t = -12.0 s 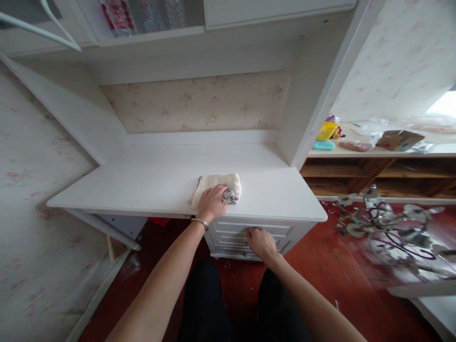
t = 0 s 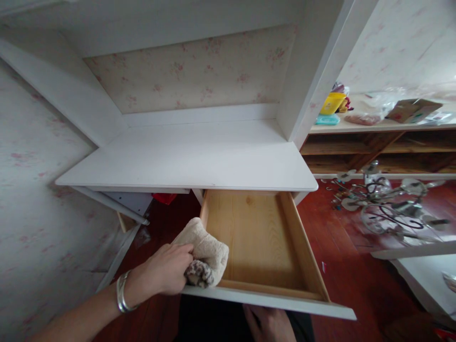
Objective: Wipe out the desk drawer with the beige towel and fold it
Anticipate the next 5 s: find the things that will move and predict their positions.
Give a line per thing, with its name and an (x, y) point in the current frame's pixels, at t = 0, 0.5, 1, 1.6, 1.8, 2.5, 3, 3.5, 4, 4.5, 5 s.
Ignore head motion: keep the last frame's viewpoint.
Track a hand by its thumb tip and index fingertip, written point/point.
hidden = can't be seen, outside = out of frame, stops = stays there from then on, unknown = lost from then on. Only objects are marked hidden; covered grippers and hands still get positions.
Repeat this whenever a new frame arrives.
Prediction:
beige patterned towel: (203, 253) (271, 280) (323, 270) (302, 233) (287, 208) (265, 210) (206, 243) (215, 256) (224, 259) (233, 258) (206, 207)
white-fronted wooden desk drawer: (256, 256) (251, 254) (252, 252) (251, 255) (251, 256) (255, 231) (258, 215) (244, 203) stops
left hand: (181, 273)/(186, 276) (253, 294)/(255, 287) (299, 279)/(316, 264) (297, 244)/(314, 239) (285, 218)/(301, 209) (250, 210)/(261, 194) (181, 226)/(191, 224) (188, 251)/(208, 246) (195, 240)/(208, 236) (223, 249)/(226, 241) (204, 202)/(203, 196)

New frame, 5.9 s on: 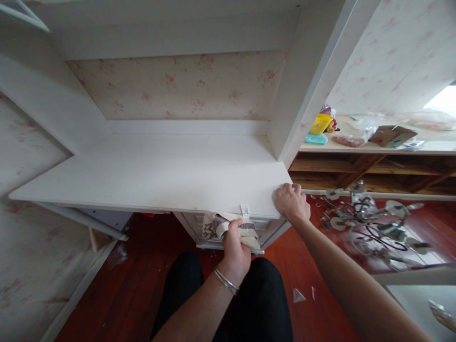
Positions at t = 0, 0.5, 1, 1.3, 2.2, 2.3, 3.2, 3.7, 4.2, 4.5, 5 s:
beige patterned towel: (230, 230) (228, 233) (195, 227) (221, 229) (245, 238) (240, 239) (210, 228) (268, 234) (239, 238) (210, 234) (206, 228)
left hand: (241, 220)/(238, 217) (237, 225)/(225, 217) (199, 217)/(196, 211) (221, 219)/(219, 211) (248, 233)/(246, 233) (241, 233)/(238, 233) (207, 219)/(206, 214) (262, 224)/(261, 221) (236, 231)/(234, 230) (208, 227)/(205, 227) (202, 219)/(200, 213)

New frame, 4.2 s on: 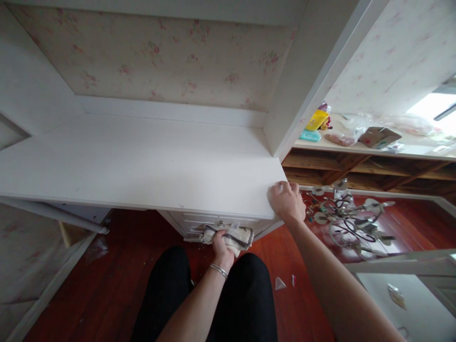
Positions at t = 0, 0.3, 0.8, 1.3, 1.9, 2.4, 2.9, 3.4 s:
beige patterned towel: (228, 237) (197, 234) (193, 231) (257, 237) (238, 240) (196, 234) (112, 241) (179, 182)
left hand: (226, 230)/(224, 229) (196, 226)/(192, 226) (189, 220)/(187, 213) (251, 226)/(248, 221) (237, 231)/(235, 227) (198, 226)/(192, 220) (128, 229)/(117, 225) (181, 194)/(192, 182)

